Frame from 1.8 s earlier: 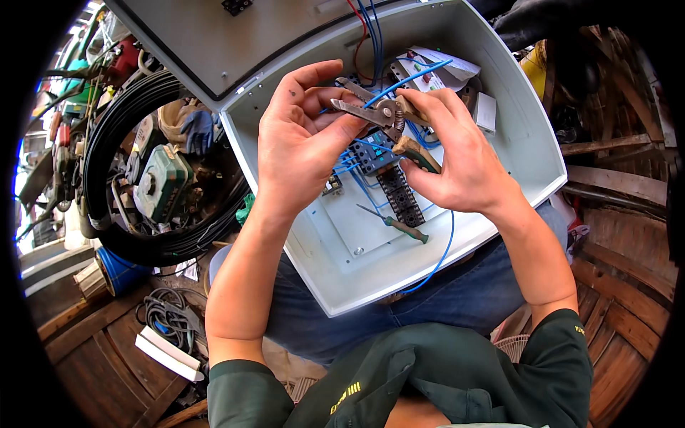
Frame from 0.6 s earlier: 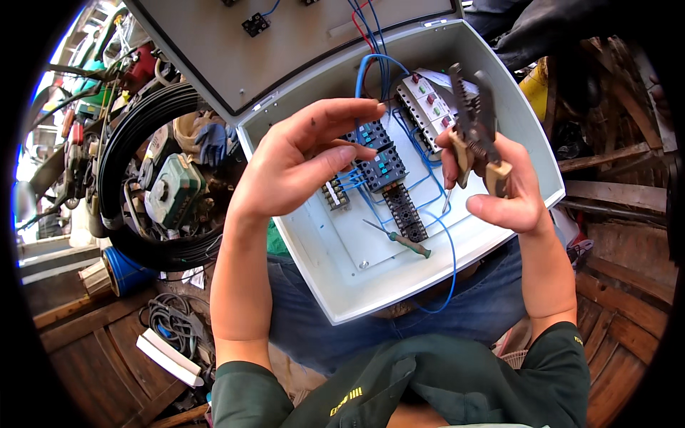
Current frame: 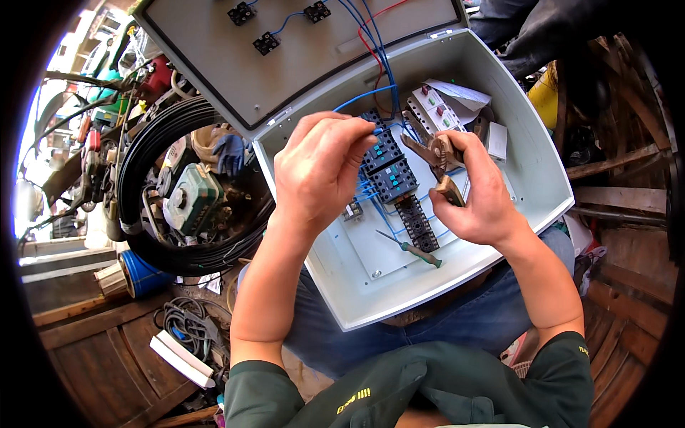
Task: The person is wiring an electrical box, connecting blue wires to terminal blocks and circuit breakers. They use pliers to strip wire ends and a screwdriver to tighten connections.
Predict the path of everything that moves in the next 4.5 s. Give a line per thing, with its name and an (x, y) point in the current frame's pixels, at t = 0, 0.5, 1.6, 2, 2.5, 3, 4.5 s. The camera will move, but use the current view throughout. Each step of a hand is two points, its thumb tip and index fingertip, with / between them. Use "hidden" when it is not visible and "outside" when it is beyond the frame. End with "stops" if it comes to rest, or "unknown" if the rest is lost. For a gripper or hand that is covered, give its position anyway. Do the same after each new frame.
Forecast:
wire stripper pliers: (441, 158) (420, 146) (424, 147) (423, 149) (545, 99) (591, 190) (420, 205)
large black and yellow screwdriver: (470, 161) (470, 161) (470, 161) (470, 161) (470, 161) (470, 161) (479, 140)
short blue wire: (359, 97) (380, 99) (388, 97) (389, 101) (385, 96) (350, 95) (380, 39)
left hand: (369, 137)/(366, 127) (375, 149)/(378, 135) (369, 147)/(373, 137) (378, 153)/(374, 139) (397, 157)/(376, 140) (360, 150)/(364, 135) (315, 7)/outside
right hand: (438, 192)/(442, 138) (430, 181)/(433, 123) (429, 183)/(433, 128) (429, 183)/(432, 140) (514, 134)/(531, 87) (597, 216)/(593, 164) (491, 123)/(495, 118)

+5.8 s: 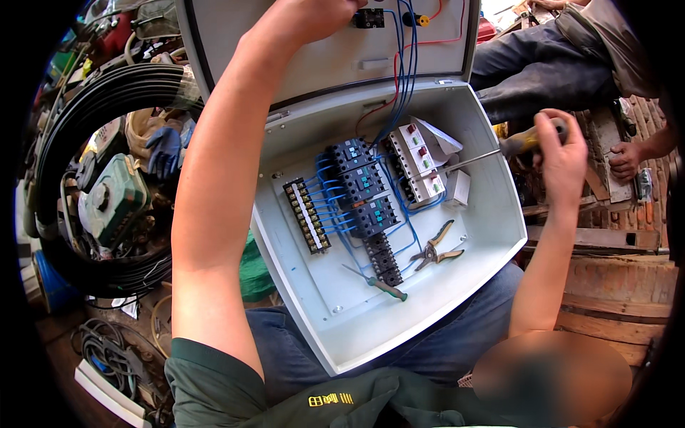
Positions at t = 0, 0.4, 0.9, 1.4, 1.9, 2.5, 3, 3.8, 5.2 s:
large black and yellow screwdriver: (503, 149) (548, 67) (454, 70) (448, 69) (447, 67) (518, 39) (473, 15) (447, 29) (457, 33)
short blue wire: (399, 32) (399, 17) (395, 15) (397, 16) (396, 17) (392, 9) stops
left hand: (354, 5)/outside (358, 5)/outside (365, 10)/(375, 2) (366, 21)/(373, 8) (355, 9)/(360, 5) (351, 3)/outside (349, 1)/outside (349, 4)/outside (351, 0)/outside
right hand: (541, 116)/(539, 115) (586, 38)/(578, 23) (395, 7)/(405, 8) (391, 2)/(397, 11) outside/(398, 5) (594, 41)/(595, 33) (537, 17)/(569, 18) (500, 59)/(500, 27) (508, 71)/(510, 18)

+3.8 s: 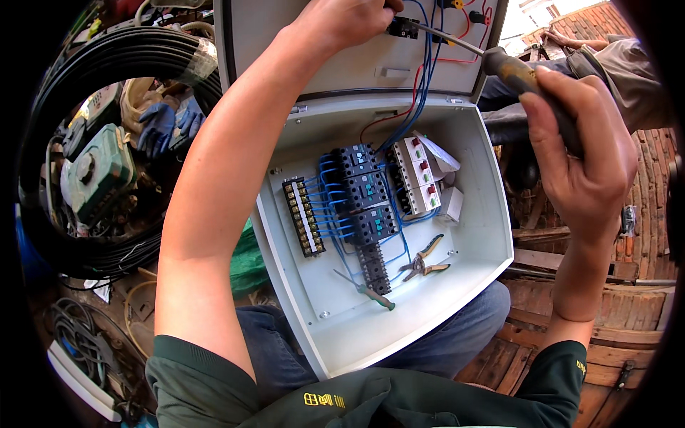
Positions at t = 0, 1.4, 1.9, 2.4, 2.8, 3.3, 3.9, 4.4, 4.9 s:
large black and yellow screwdriver: (495, 60) (494, 64) (489, 68) (488, 71) (498, 66) (506, 71) (505, 70) stops
short blue wire: (425, 19) (426, 22) (426, 28) (427, 36) stops
right hand: (539, 101)/(546, 73) (543, 112)/(560, 70) (532, 125)/(535, 99) (535, 129)/(535, 96) (544, 122)/(562, 78) (544, 121)/(548, 82) (549, 124)/(549, 90) (559, 123)/(563, 75) (545, 113)/(554, 70)

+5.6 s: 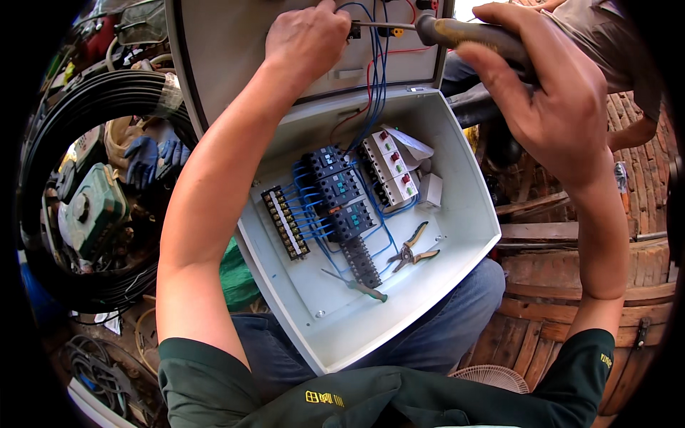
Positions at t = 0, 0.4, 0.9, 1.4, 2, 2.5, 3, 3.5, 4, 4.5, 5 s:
large black and yellow screwdriver: (430, 30) (418, 30) (425, 22) (433, 35) (478, 46) (520, 63) (408, 224) (388, 238) stops
short blue wire: (370, 19) (371, 18) (368, 23) (378, 32) (374, 53) (391, 33) (359, 14) (354, 17) (346, 12) stops
left hand: (342, 40)/(333, 23) (338, 36)/(332, 27) (340, 34)/(332, 31) (345, 36)/(337, 31) (337, 33)/(328, 30) (339, 36)/(333, 24) (326, 31)/(326, 1) (350, 46)/(335, 3) (349, 41)/(344, 0) (353, 41)/(351, 7) (350, 41)/(351, 9)
right hand: (475, 77)/(486, 27) (475, 61)/(456, 28) (491, 54)/(486, 32) (488, 66)/(477, 26) (476, 70)/(464, 47) (552, 107)/(536, 80) (421, 246)/(433, 242) (393, 214)/(404, 211) (371, 25)/(369, 27) (370, 25)/(372, 30) (370, 19)/(373, 24)

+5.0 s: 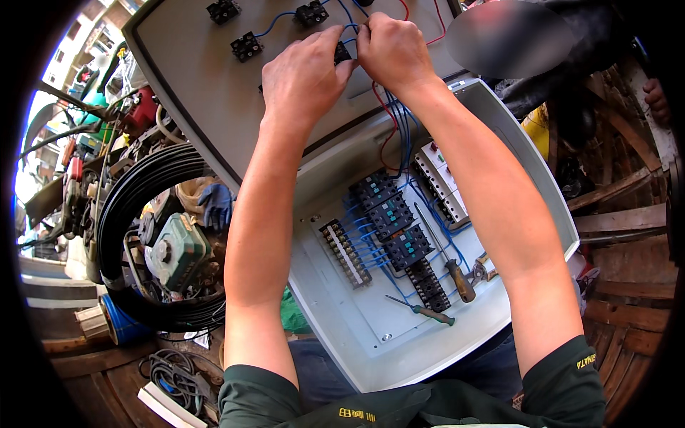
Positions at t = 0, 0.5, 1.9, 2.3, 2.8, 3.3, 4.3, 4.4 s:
short blue wire: (351, 27) (342, 27) (359, 51) (346, 46) (330, 41) (329, 41) hidden hidden
bundle of blue and red wires: (397, 113) (399, 114) (400, 114) (394, 126) (387, 120) (373, 110) hidden hidden
left hand: (351, 63)/(336, 30) (341, 69)/(314, 31) (344, 40)/(344, 21) (381, 96)/(391, 89) (381, 99)/(392, 93) (398, 188)/(380, 169) (341, 317)/(327, 284) (341, 323)/(329, 289)
right hand: (363, 31)/(371, 34) (363, 37)/(361, 36) (417, 95)/(429, 102) (389, 155)/(398, 147) (381, 146)/(382, 140) (387, 150)/(387, 144) (495, 336)/(503, 324) (500, 362)/(508, 351)

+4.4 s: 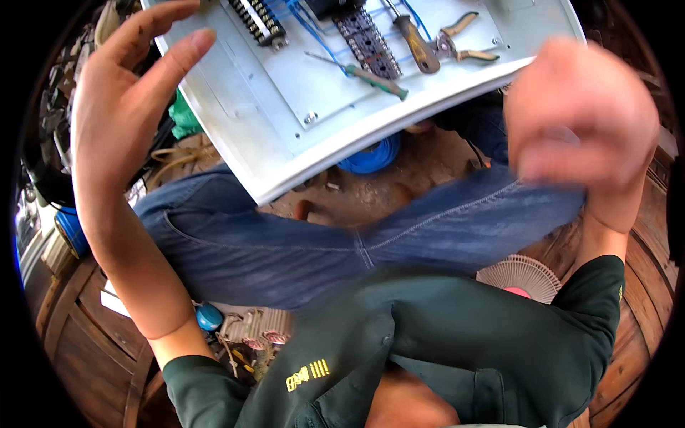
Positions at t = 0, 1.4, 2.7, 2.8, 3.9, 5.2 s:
wire stripper pliers: (452, 45) (452, 45) (583, 57) (568, 72) (482, 131) (471, 132)
long blue wire from coil: hidden (443, 185) (271, 130) (272, 138) (413, 110) (411, 106)
left hand: (197, 46)/(193, 12) (415, 205)/(432, 177) (289, 30)/(322, 22) (290, 33)/(321, 25) (386, 135)/(410, 103) (386, 128)/(408, 113)
right hand: (500, 145)/(510, 134) (474, 147)/(471, 117) (538, 89)/(503, 48) (511, 102)/(511, 63) (471, 157)/(523, 83) (467, 164)/(504, 87)

